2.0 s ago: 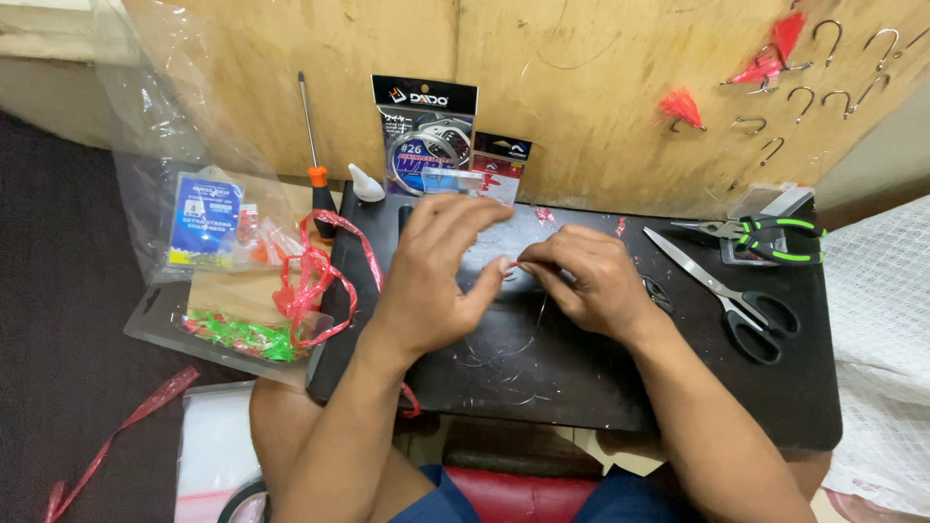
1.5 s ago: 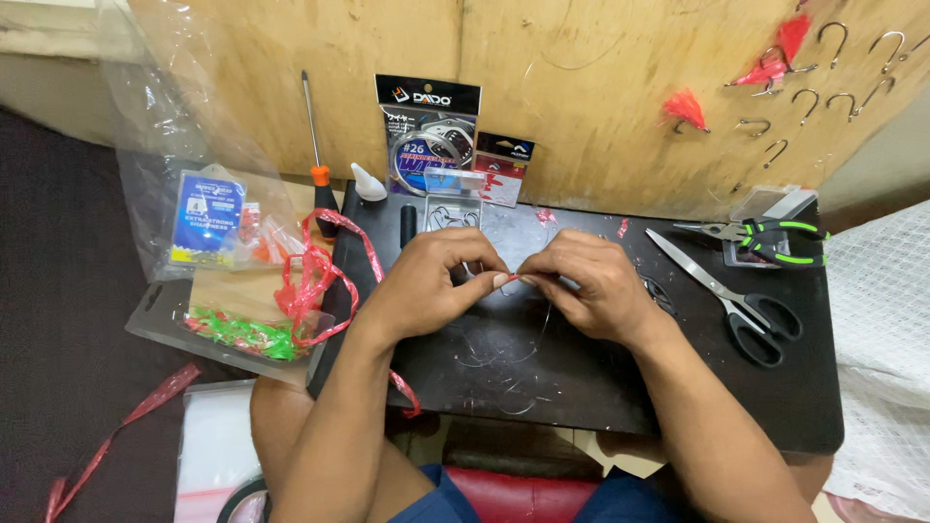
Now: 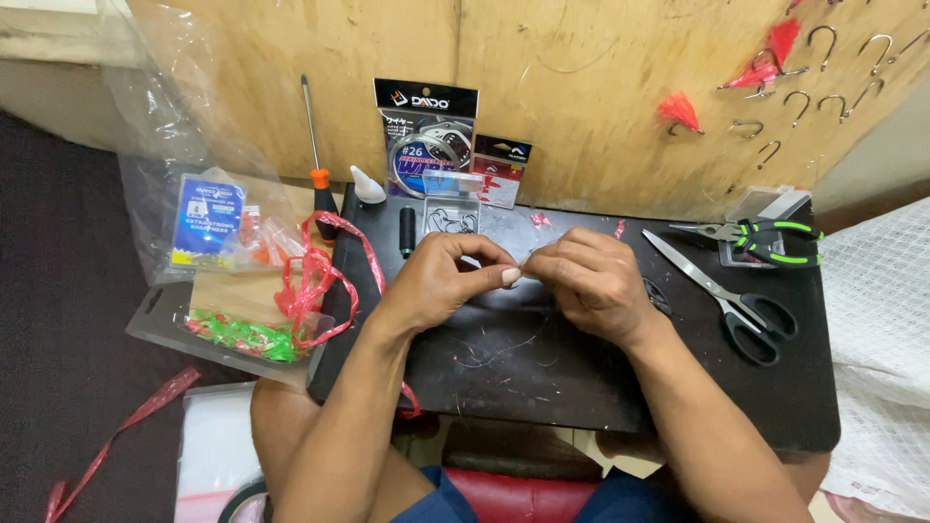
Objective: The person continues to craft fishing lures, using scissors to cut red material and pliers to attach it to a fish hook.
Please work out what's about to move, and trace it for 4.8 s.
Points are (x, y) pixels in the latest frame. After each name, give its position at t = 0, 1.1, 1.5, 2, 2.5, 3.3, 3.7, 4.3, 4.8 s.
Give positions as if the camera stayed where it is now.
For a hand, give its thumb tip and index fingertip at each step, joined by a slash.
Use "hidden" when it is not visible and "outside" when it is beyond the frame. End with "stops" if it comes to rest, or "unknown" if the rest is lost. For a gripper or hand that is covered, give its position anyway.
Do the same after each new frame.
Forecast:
fish hook with red ribbon strip: (520, 270) (511, 240) (511, 229) (508, 237) (507, 236) (524, 256) (530, 262) (536, 271) (537, 269)
thin fishing wire: (529, 334) (521, 275) (525, 269) (532, 260) (538, 250) (549, 245) (552, 249) (551, 284) (545, 295)
left hand: (515, 277)/(516, 264) (511, 244)/(507, 237) (512, 233)/(506, 227) (511, 236)/(507, 231) (507, 235)/(506, 228) (524, 259)/(522, 254) (527, 263)/(527, 258) (530, 275)/(533, 271) (531, 269)/(530, 271)
right hand: (536, 260)/(522, 273) (528, 278)/(540, 256) (481, 275)/(489, 274) (471, 302)/(476, 296) (531, 274)/(529, 268) (569, 234)/(571, 237) (577, 225)/(575, 227) (554, 240)/(561, 244) (547, 258)/(548, 259)

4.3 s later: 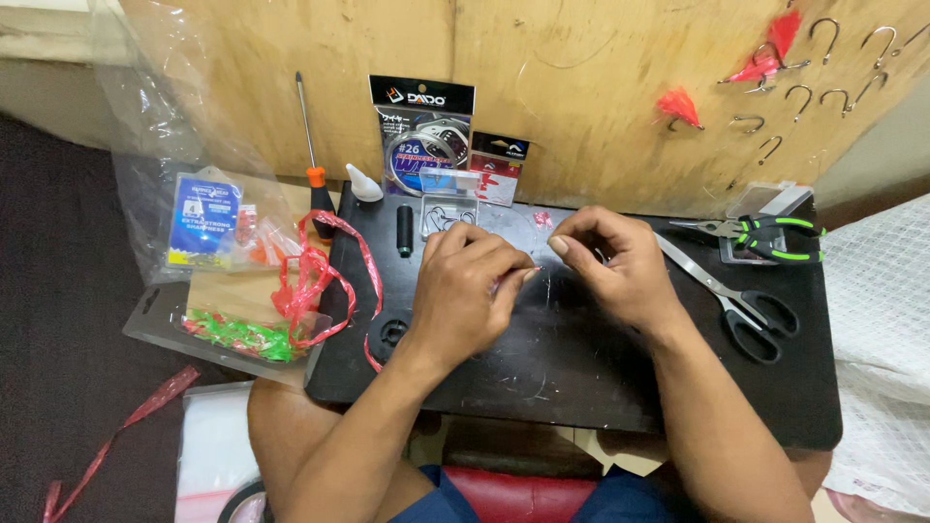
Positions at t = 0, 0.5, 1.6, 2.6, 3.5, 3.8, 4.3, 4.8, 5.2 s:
fish hook with red ribbon strip: (535, 270) (535, 268) (537, 272) (554, 285) (515, 250) (516, 248) (523, 256) (539, 267) (546, 276)
thin fishing wire: (549, 283) (543, 294) (550, 278) (537, 311) hidden hidden hidden hidden hidden
left hand: (529, 274)/(531, 270) (530, 268)/(528, 270) (533, 268)/(530, 270) (544, 278)/(547, 277) (507, 239)/(505, 247) (504, 238)/(505, 248) (500, 259)/(520, 258) (518, 273)/(544, 267) (536, 270)/(541, 273)
right hand: (553, 238)/(559, 242) (546, 256)/(547, 258) (568, 232)/(569, 233) (522, 280)/(517, 272) (505, 263)/(517, 247) (511, 259)/(513, 257) (534, 262)/(531, 264) (535, 248)/(528, 247) (531, 259)/(523, 259)

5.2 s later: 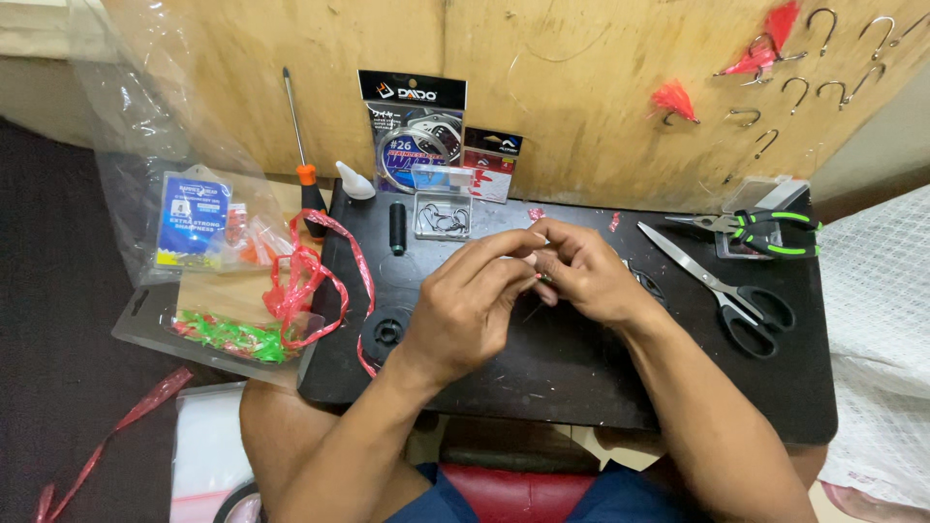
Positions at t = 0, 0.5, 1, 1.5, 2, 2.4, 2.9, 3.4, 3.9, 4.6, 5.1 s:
fish hook with red ribbon strip: (541, 275) (516, 251) (517, 249) (519, 245) (516, 237) (513, 238) (523, 260) (542, 296) (519, 271) (499, 227) (496, 224)
red tufted lure: (531, 282) (531, 282) (531, 282) (531, 282) (533, 276) (535, 272) (537, 269) (533, 282) (531, 293) (514, 267) (505, 251)
thin fishing wire: hidden (531, 242) hidden hidden hidden hidden hidden hidden hidden (542, 227) (516, 222)
left hand: (530, 269)/(536, 272) (501, 242)/(506, 247) (506, 239)/(511, 245) (506, 237)/(509, 245) (499, 230)/(504, 238) (497, 230)/(503, 238) (508, 258)/(516, 261) (514, 290)/(542, 284) (504, 265)/(504, 272) (479, 217)/(483, 220) (483, 218)/(482, 222)
right hand: (527, 256)/(519, 256) (542, 238)/(530, 220) (520, 252)/(527, 248) (526, 243)/(538, 241) (532, 243)/(516, 235) (515, 245)/(515, 245) (546, 253)/(547, 263) (532, 239)/(527, 248) (534, 225)/(525, 224) (478, 287)/(500, 258) (515, 265)/(529, 228)

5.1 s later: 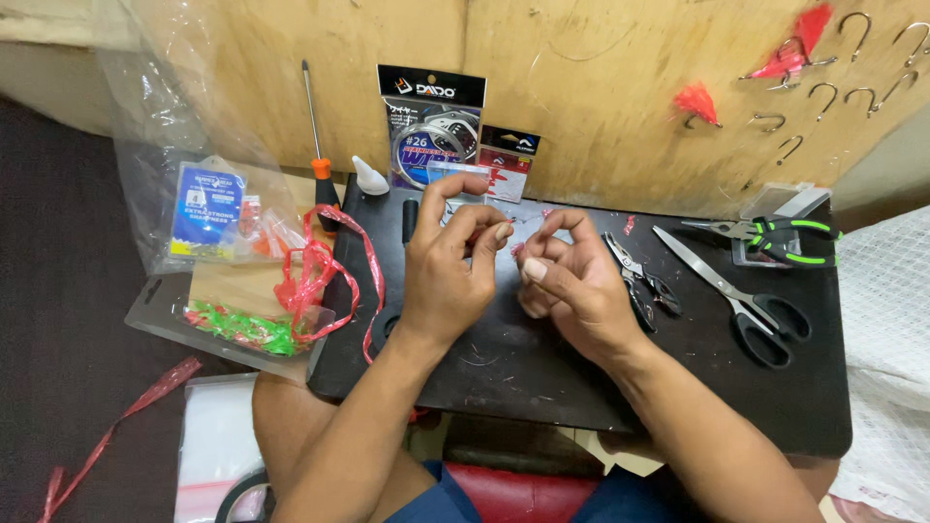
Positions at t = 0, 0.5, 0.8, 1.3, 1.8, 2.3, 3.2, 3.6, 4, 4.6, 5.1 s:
fish hook with red ribbon strip: (511, 224) (517, 234) (515, 242) (518, 256) (540, 290) (537, 287) (525, 268) (520, 261) (512, 269) (512, 276) (532, 283)
red tufted lure: (519, 251) (522, 252) (525, 253) (528, 254) (528, 254) hidden hidden (528, 296) (599, 228) hidden hidden
thin fishing wire: (532, 222) hidden hidden hidden hidden hidden hidden (569, 339) (568, 234) (570, 235) hidden
left hand: (499, 217)/(498, 221) (503, 227)/(505, 231) (501, 232)/(506, 242) (492, 257)/(516, 257) (518, 284)/(546, 281) (520, 278)/(533, 283) (495, 259)/(514, 263) (505, 258)/(507, 265) (502, 257)/(504, 262) (502, 270)/(504, 280) (508, 279)/(521, 287)
right hand: (529, 266)/(544, 229) (514, 253)/(517, 236) (523, 255)/(517, 251) (534, 262)/(530, 262) (542, 239)/(539, 246) (528, 249)/(520, 252) (521, 272)/(527, 220) (538, 261)/(535, 223) (523, 273)/(517, 272) (517, 274)/(513, 271) (533, 245)/(532, 242)

